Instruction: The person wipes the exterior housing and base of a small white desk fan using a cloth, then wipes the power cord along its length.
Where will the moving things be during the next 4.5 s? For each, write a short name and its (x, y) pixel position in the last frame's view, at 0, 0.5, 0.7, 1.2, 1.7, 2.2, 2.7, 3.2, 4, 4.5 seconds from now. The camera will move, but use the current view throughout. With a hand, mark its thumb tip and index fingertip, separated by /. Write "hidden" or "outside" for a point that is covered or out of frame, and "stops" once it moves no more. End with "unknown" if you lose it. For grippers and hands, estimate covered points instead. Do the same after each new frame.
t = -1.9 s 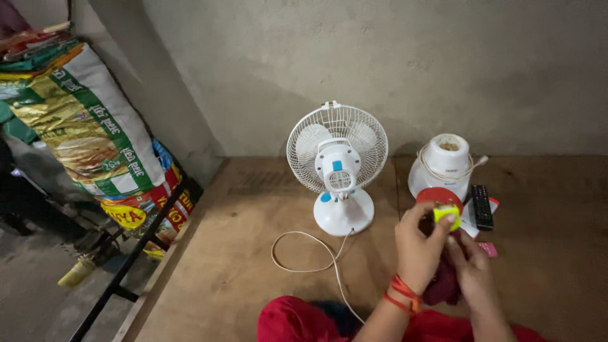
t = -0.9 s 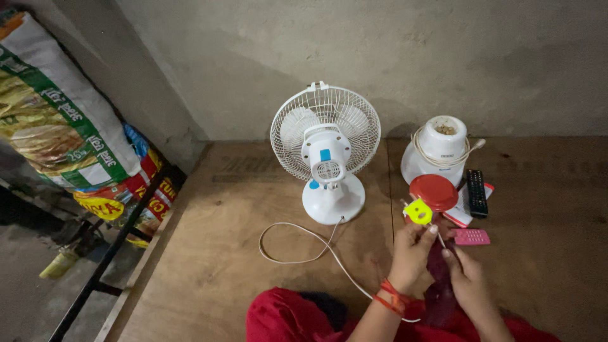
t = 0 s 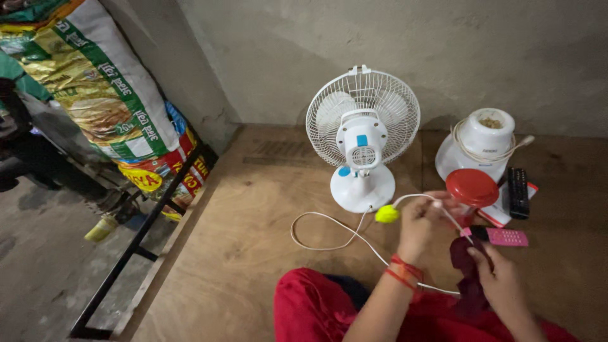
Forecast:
maroon cloth: (468, 276) (453, 263) (463, 262) (471, 225) (450, 205) (453, 203) (461, 231) (437, 254) (458, 220) (465, 231)
white fan power cord with yellow plug: (382, 259) (423, 277) (421, 265) (434, 241) (391, 228) (424, 236) (422, 231) (405, 198) (403, 200) (395, 207)
left hand: (439, 203)/(446, 196) (422, 212)/(431, 208) (384, 207)/(390, 201) (415, 229)/(421, 229) (434, 218)/(433, 215) (413, 240)/(412, 244) (412, 222)/(419, 229) (438, 262)/(432, 247) (430, 248)/(429, 242) (434, 254)/(440, 244)
right hand: (474, 252)/(473, 244) (452, 243)/(461, 237) (458, 235)/(468, 230) (476, 207)/(482, 198) (457, 217)/(447, 196) (460, 212)/(449, 197) (472, 210)/(470, 213) (433, 238)/(432, 229) (463, 191)/(454, 196) (473, 200)/(465, 205)

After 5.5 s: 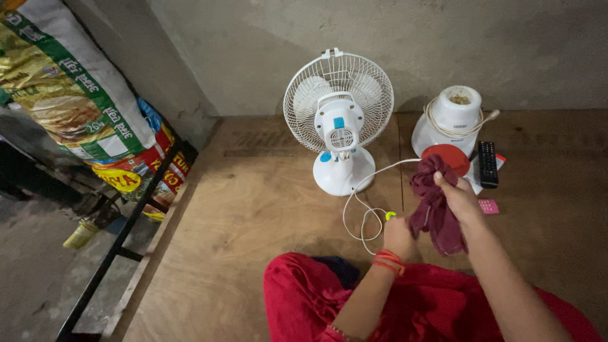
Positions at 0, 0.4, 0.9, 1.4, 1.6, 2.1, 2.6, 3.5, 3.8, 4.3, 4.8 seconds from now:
maroon cloth: (434, 203) (438, 199) (439, 192) (436, 198) (434, 198) (440, 193) (443, 197) (428, 205) (425, 206) (406, 210) (411, 222)
white fan power cord with yellow plug: (372, 175) (369, 205) (369, 198) (367, 197) (367, 201) (377, 206) (376, 201) (375, 201) (375, 201) (367, 202) (368, 214)
left hand: (414, 228)/(409, 226) (407, 222)/(413, 213) (403, 218)/(403, 212) (420, 222)/(418, 219) (407, 219)/(412, 211) (405, 221)/(408, 209) (407, 219)/(416, 207) (410, 225)/(412, 207) (395, 227)/(399, 221) (401, 226)/(401, 220) (387, 245)/(384, 244)
right hand: (437, 175)/(432, 178) (439, 170)/(434, 169) (441, 163)/(439, 156) (441, 172)/(437, 170) (438, 170)/(434, 168) (444, 167)/(440, 166) (451, 170)/(447, 165) (435, 179)/(431, 178) (429, 179)/(426, 178) (408, 186)/(407, 183) (412, 199)/(411, 199)

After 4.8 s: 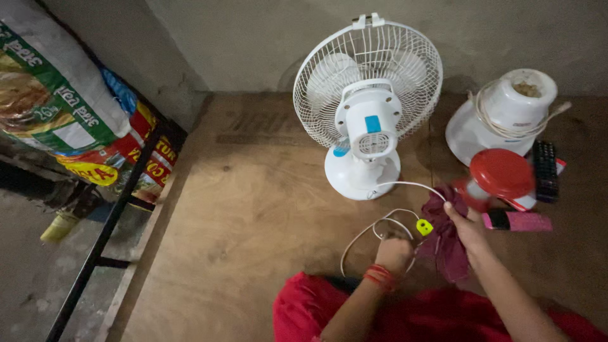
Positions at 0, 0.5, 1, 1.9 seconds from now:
maroon cloth: (444, 234) (435, 241) (446, 247) (420, 229)
white fan power cord with yellow plug: (388, 219) (384, 213) (394, 203) (378, 223)
left hand: (409, 255)/(405, 253) (423, 251)/(421, 247) (414, 253)/(413, 250) (433, 269)/(435, 248)
right hand: (446, 206)/(444, 204) (437, 214)/(439, 211) (453, 219)/(454, 213) (417, 205)/(417, 206)

